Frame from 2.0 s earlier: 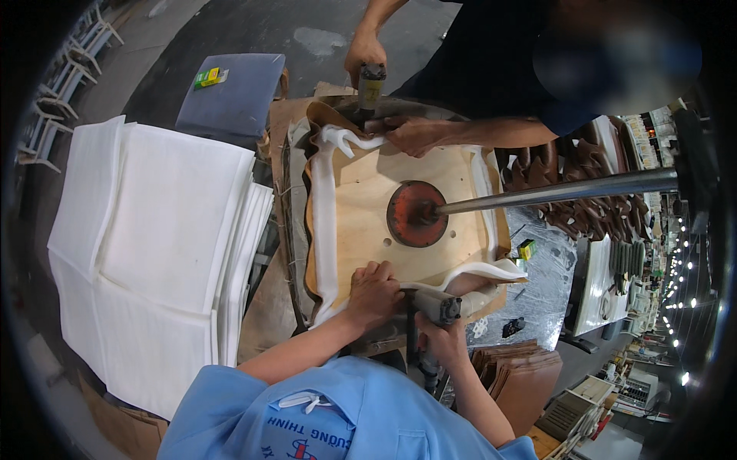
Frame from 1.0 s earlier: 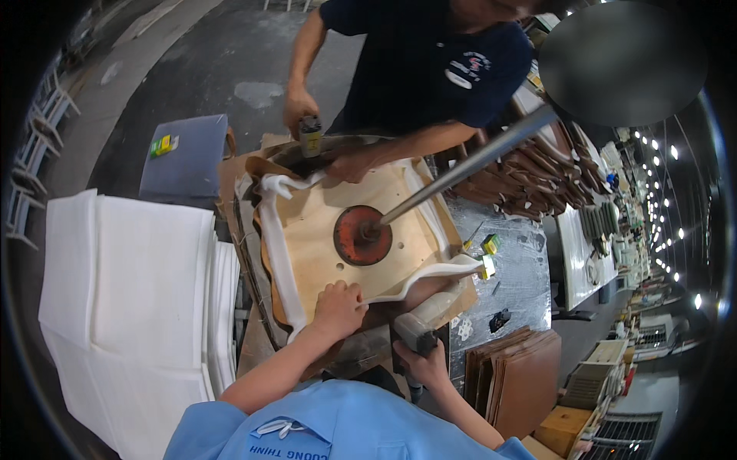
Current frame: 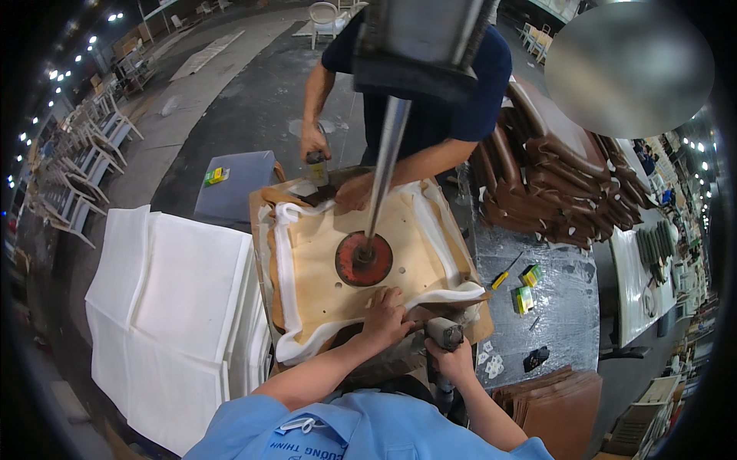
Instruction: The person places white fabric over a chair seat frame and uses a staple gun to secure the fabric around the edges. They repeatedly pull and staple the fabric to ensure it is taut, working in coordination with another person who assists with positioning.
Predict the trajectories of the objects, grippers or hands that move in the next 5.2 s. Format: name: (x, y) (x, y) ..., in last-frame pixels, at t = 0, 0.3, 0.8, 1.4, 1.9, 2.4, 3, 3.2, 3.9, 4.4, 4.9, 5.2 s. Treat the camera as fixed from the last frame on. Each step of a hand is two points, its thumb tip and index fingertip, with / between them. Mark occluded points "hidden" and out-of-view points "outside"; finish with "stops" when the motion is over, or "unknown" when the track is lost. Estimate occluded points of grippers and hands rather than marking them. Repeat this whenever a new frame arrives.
grey pneumatic staple gun: (442, 339) (446, 337) (443, 339) (448, 322) (442, 320) (441, 316) (440, 317) (439, 316) (434, 310) (439, 318) stops
left hand: (413, 325)/(400, 319) (417, 325)/(405, 317) (415, 324)/(402, 322) (417, 319)/(412, 319) (415, 314)/(412, 317) (417, 317)/(414, 314) (414, 315)/(411, 316) (413, 315)/(412, 315) (410, 323)/(402, 315) (408, 316)/(405, 314) (409, 318)/(404, 313) (403, 323)/(399, 316)
right hand: (426, 342)/(433, 332) (429, 342)/(435, 333) (429, 346)/(433, 338) (434, 330)/(438, 326) (430, 326)/(435, 323) (428, 324)/(434, 321) (428, 327)/(432, 323) (426, 325)/(432, 323) (420, 317)/(428, 314) (425, 326)/(430, 321) (416, 322)/(422, 316) (420, 324)/(425, 322)

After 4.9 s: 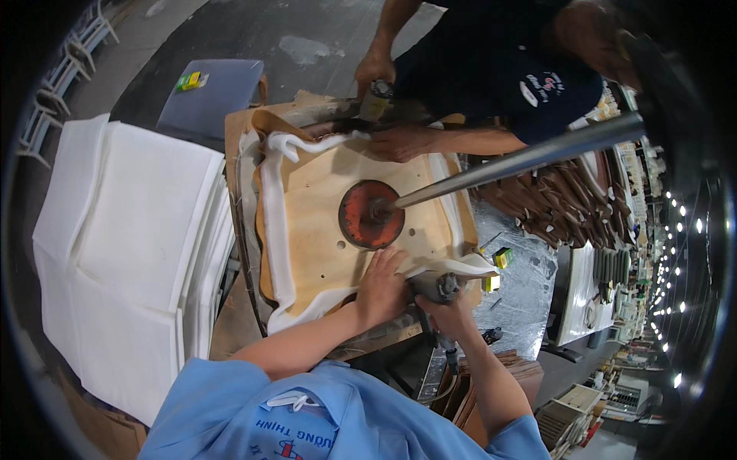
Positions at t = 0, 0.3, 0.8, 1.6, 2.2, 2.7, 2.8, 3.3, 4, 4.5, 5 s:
grey pneumatic staple gun: (434, 293) (439, 297) (429, 299) (434, 314) (424, 304) (424, 307) (418, 308) (421, 304) (410, 307) (413, 316) (405, 311)
left hand: (406, 288)/(400, 282) (399, 292)/(395, 284) (398, 291)/(395, 286) (394, 296)/(389, 290) (393, 291)/(390, 288) (387, 290)/(381, 289) (387, 289)/(382, 289) (382, 284)/(381, 281) (382, 291)/(383, 288) (377, 289)/(376, 286) (376, 287)/(375, 285)
right hand: (419, 297)/(423, 291) (423, 301)/(427, 298) (414, 307)/(419, 300) (417, 317)/(420, 305) (405, 308)/(410, 298) (405, 313)/(411, 309) (402, 315)/(407, 312) (403, 311)/(407, 301) (394, 314)/(400, 303) (396, 320)/(399, 310) (386, 316)/(392, 304)

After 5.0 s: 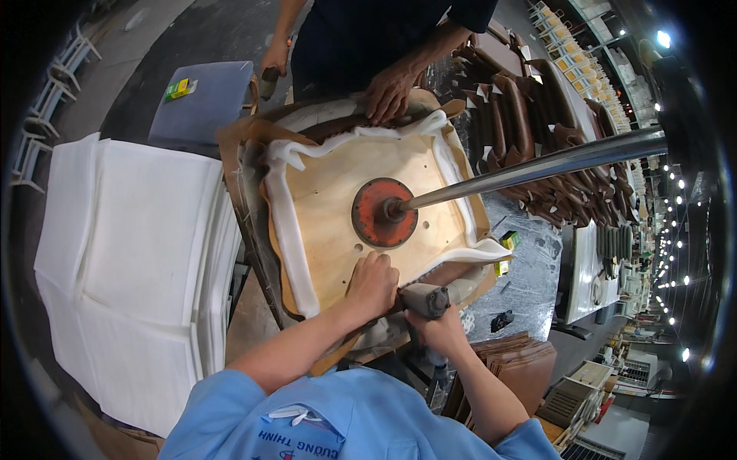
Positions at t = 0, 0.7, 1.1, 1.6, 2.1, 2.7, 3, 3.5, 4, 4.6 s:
grey pneumatic staple gun: (424, 306) (425, 317) (428, 356) (438, 382) (428, 382) (431, 345) (420, 328) (417, 292) (430, 274) (441, 263)
left hand: (392, 284)/(391, 282) (383, 270)/(384, 267) (382, 334)/(396, 305) (309, 289)/(289, 262) (309, 290)/(287, 267) (313, 300)/(297, 275) (317, 308)/(305, 285) (355, 349)/(343, 320) (309, 288)/(318, 307) (336, 320)/(349, 332)
right hand: (406, 313)/(410, 300) (405, 322)/(413, 316) (410, 362)/(429, 339) (422, 388)/(444, 367) (414, 389)/(438, 368) (415, 353)/(439, 329) (404, 339)/(428, 311) (422, 308)/(434, 270) (420, 285)/(427, 245) (464, 305)/(458, 301)

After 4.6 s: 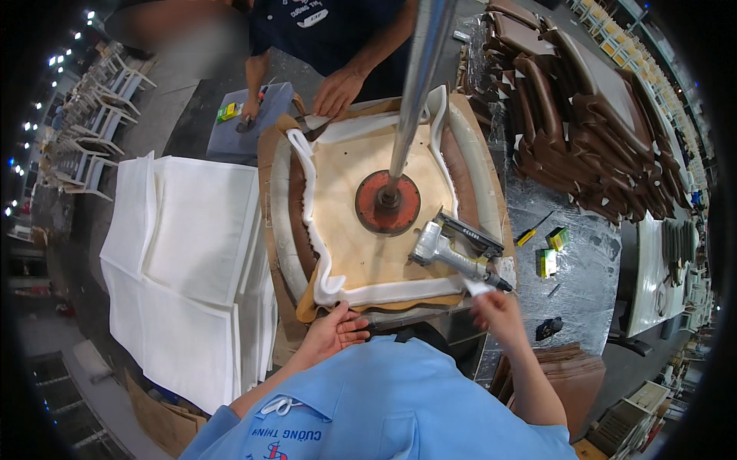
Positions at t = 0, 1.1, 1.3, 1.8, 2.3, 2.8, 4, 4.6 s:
grey pneumatic staple gun: (453, 250) (453, 250) (453, 250) (449, 246) (529, 272) (468, 329) (465, 295) (462, 295)
left hand: (341, 299)/(356, 315) (352, 294)/(362, 319) (353, 293)/(362, 320) (398, 316)/(397, 315) (427, 300)/(420, 291) (427, 292)/(419, 288) (433, 287)/(428, 283) (428, 282)/(423, 280)
right hand: (473, 296)/(470, 292) (437, 283)/(431, 306) (440, 291)/(434, 312) (439, 262)/(447, 249) (510, 283)/(516, 263) (452, 332)/(458, 322) (448, 296)/(451, 295) (444, 295)/(449, 297)

